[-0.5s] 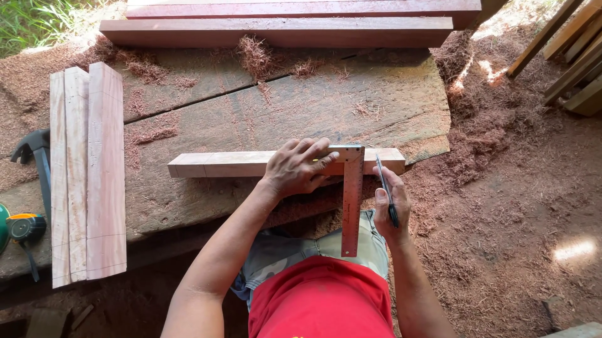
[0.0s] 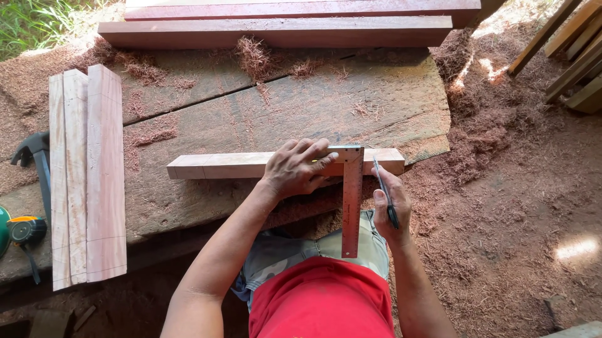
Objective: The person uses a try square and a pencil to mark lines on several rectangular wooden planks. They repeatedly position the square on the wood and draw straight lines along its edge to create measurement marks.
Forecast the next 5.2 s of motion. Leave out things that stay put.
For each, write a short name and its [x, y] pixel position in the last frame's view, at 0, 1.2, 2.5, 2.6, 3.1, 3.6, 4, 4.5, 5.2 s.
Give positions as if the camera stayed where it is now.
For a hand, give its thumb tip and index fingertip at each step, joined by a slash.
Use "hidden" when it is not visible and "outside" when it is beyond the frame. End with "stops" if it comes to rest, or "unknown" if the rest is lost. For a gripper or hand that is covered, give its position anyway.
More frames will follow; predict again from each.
metal try square: [353, 186] [353, 185] [522, 210] [507, 210] [392, 189] [377, 186] [378, 187] stops
black marking pen: [386, 192] [388, 175] [495, 250] [484, 249] [405, 203] [393, 196] [393, 197] [445, 184] [419, 171]
left hand: [323, 177]/[335, 154] [323, 172]/[335, 146] [327, 166]/[323, 109] [326, 166]/[327, 117] [343, 173]/[331, 110] [364, 169]/[367, 141] [362, 169]/[368, 138] [356, 170]/[370, 142] [356, 169]/[367, 142]
right hand: [378, 189]/[380, 170] [381, 169]/[379, 157] [491, 214]/[501, 209] [477, 210]/[486, 202] [398, 193]/[398, 171] [382, 184]/[376, 172] [382, 186]/[377, 174] [444, 173]/[434, 162] [413, 160]/[404, 160]

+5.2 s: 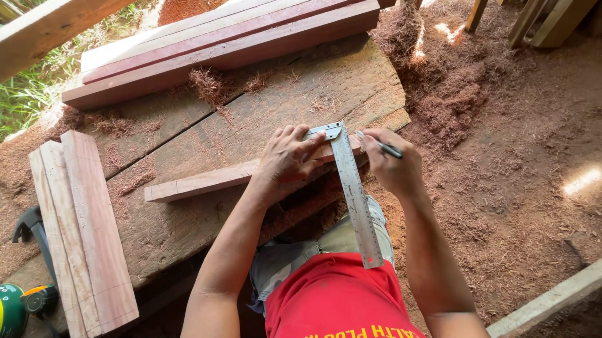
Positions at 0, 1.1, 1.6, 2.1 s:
metal try square: [349, 173] [504, 177] [472, 177] [383, 181]
black marking pen: [381, 146] [523, 191] [486, 190] [404, 180]
short pale wooden plank with marked lines: [254, 171] [262, 179] [262, 182] [264, 183]
left hand: [321, 161]/[323, 132] [271, 185]/[264, 172] [265, 192]/[266, 178] [266, 194]/[266, 178]
right hand: [370, 137]/[365, 139] [485, 175]/[505, 158] [453, 180]/[470, 157] [383, 175]/[377, 173]

